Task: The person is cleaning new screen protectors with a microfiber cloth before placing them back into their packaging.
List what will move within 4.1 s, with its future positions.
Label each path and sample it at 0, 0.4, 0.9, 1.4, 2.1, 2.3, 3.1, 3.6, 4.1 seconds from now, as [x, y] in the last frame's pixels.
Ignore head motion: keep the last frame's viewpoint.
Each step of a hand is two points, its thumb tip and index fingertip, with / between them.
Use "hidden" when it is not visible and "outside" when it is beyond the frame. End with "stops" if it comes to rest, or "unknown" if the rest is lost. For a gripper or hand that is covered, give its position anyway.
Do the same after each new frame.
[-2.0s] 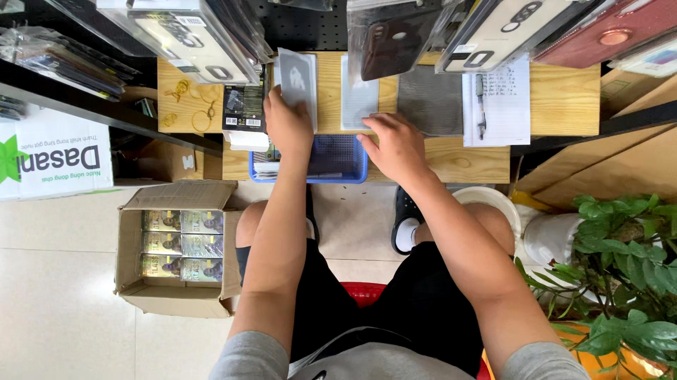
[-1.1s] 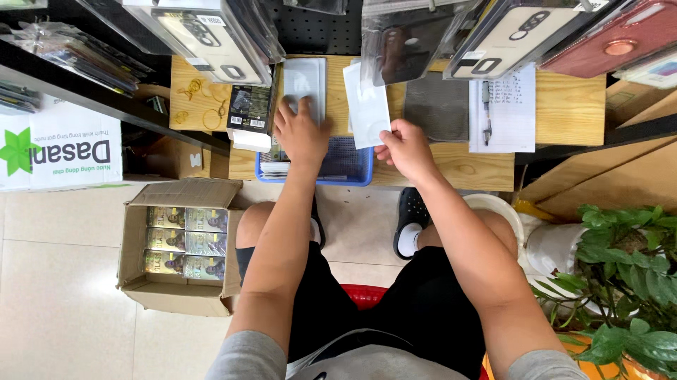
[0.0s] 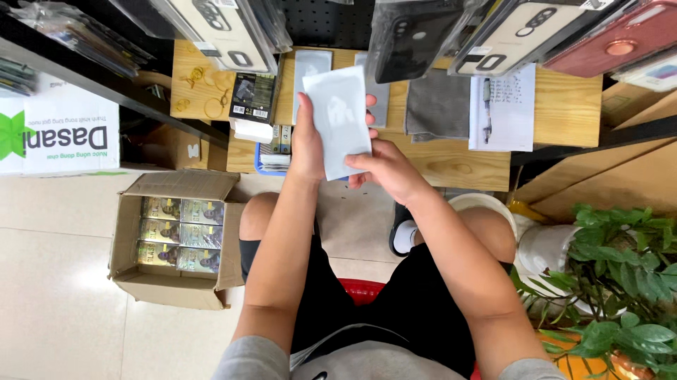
white translucent sleeve: [341, 122] [357, 139] [360, 136] [385, 169] [395, 181] [393, 190] [375, 212] [370, 203] [366, 197]
black screen protector with gorilla logo: hidden hidden [362, 85] [405, 130] [423, 131] [452, 127] [394, 162] [388, 155] [378, 148]
left hand: [304, 97]/[366, 98] [329, 109]/[387, 124] [332, 101]/[388, 121] [378, 132]/[410, 155] [390, 142]/[426, 163] [392, 157]/[426, 178] [383, 131]/[422, 158] [370, 118]/[414, 148] [359, 120]/[397, 126]
right hand: [345, 156]/[345, 158] [354, 172]/[356, 177] [357, 172]/[359, 169] [428, 128]/[418, 124] [449, 115]/[415, 99] [505, 96]/[466, 82] [446, 110]/[408, 100] [435, 122]/[412, 98] [397, 146]/[394, 102]

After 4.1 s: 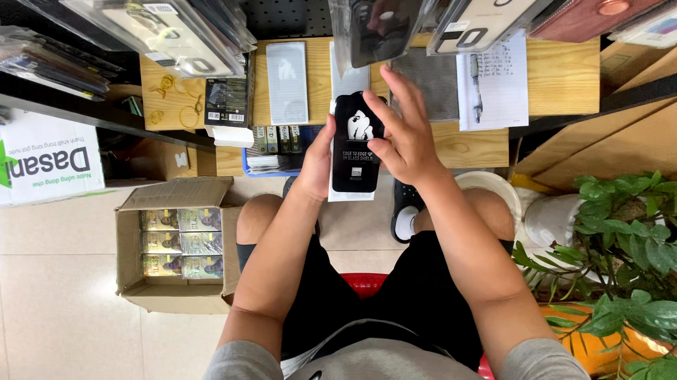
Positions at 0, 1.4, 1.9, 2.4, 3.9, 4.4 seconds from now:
white translucent sleeve: [350, 195] [335, 184] [338, 189] [308, 176] [333, 196] [336, 195]
black screen protector with gorilla logo: [358, 142] [339, 130] [342, 134] [304, 118] [353, 151] [353, 145]
left hand: [333, 115]/[375, 117] [311, 99]/[358, 108] [315, 102]/[355, 110] [263, 92]/[328, 86] [337, 112]/[368, 121] [340, 110]/[361, 105]
right hand: [374, 141]/[365, 94] [366, 132]/[371, 99] [337, 169]/[324, 126] [312, 215]/[292, 182] [362, 151]/[346, 103] [354, 145]/[348, 95]

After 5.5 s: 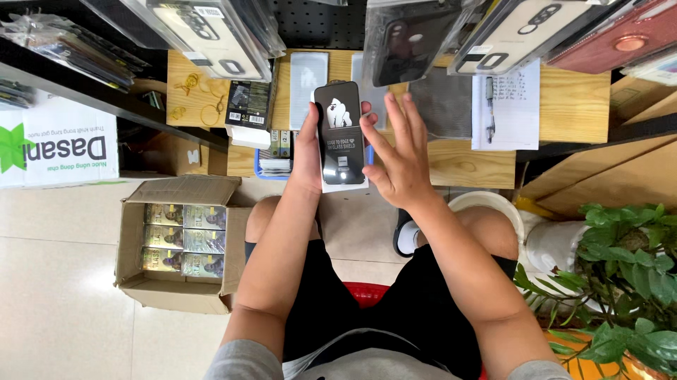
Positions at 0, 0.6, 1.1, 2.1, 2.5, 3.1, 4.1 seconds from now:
white translucent sleeve: [345, 188] [327, 169] [332, 166] [332, 166] [342, 163] [324, 155] [362, 178]
black screen protector with gorilla logo: [341, 133] [312, 117] [316, 120] [319, 122] [326, 124] [333, 126] [377, 171]
left hand: [313, 100]/[360, 101] [279, 92]/[316, 75] [279, 96]/[297, 73] [284, 99]/[305, 79] [289, 100]/[311, 81] [310, 99]/[319, 77] [383, 149]/[390, 113]
right hand: [364, 173]/[361, 120] [350, 205]/[341, 154] [351, 199]/[339, 156] [347, 189]/[346, 146] [335, 196]/[328, 162] [338, 208]/[325, 173] [386, 161]/[374, 120]

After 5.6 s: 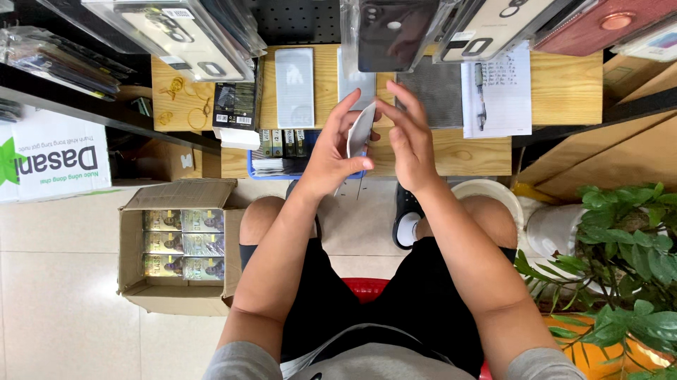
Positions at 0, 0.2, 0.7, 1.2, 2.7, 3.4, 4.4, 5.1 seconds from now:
black screen protector with gorilla logo: [366, 156] [366, 148] [374, 151] [399, 139] stops
left hand: [376, 168]/[356, 91] [379, 159]/[355, 91] [378, 158]/[356, 94] [359, 132]/[354, 96] [370, 133]/[368, 118] [376, 145]/[362, 98] [377, 154]/[367, 98] [371, 148]/[360, 95]
right hand: [394, 129]/[377, 101] [379, 148]/[367, 106] [389, 134]/[376, 99] [438, 104]/[395, 80] [429, 110]/[389, 92] [423, 110]/[383, 91] [432, 103]/[392, 83] [434, 102]/[390, 87]

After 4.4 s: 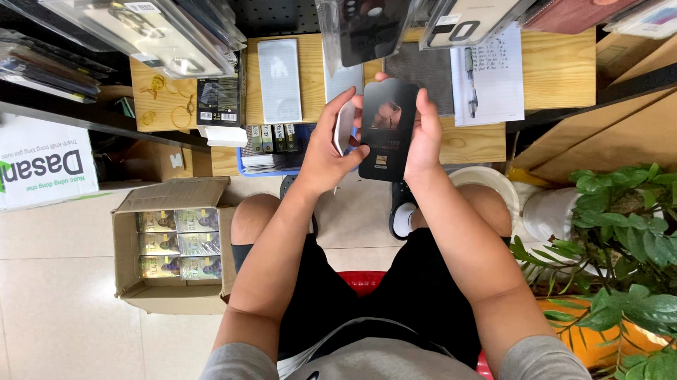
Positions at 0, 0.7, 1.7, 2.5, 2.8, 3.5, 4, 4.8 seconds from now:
left hand: [366, 148]/[353, 90] [359, 142]/[345, 87] [362, 158]/[354, 87] [362, 145]/[354, 87] [369, 157]/[356, 90] [362, 147]/[348, 85] [368, 162]/[349, 84] [368, 148]/[337, 82]

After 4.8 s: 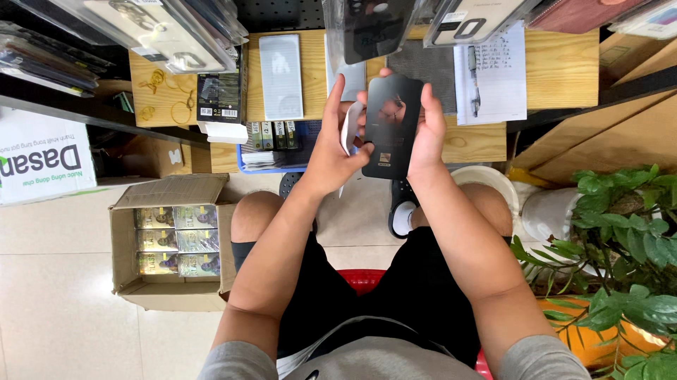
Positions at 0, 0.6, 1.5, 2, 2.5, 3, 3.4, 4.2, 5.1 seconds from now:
white translucent sleeve: [348, 135] [347, 136] [345, 138] [340, 141] [349, 148] [362, 203] [308, 91] [290, 88] [305, 92]
black screen protector with gorilla logo: [392, 127] [392, 125] [398, 125] [388, 126] [390, 117] [367, 148] [336, 136] [320, 129] [330, 133]
gray microfiber cloth: [426, 71] [426, 71] [426, 71] [426, 71] [426, 71] [426, 71] [426, 71] [412, 93] [393, 116]
left hand: [370, 146]/[340, 79] [371, 147]/[343, 80] [362, 153]/[342, 81] [329, 107]/[348, 94] [342, 114]/[366, 110] [345, 111]/[391, 125] [305, 106]/[355, 102] [290, 102]/[339, 97] [306, 106]/[344, 100]
right hand: [426, 85]/[383, 75] [429, 85]/[384, 74] [436, 82]/[392, 70] [425, 85]/[385, 69] [435, 83]/[405, 55] [408, 93]/[375, 77] [386, 104]/[412, 74] [425, 105]/[447, 121] [434, 105]/[439, 84]

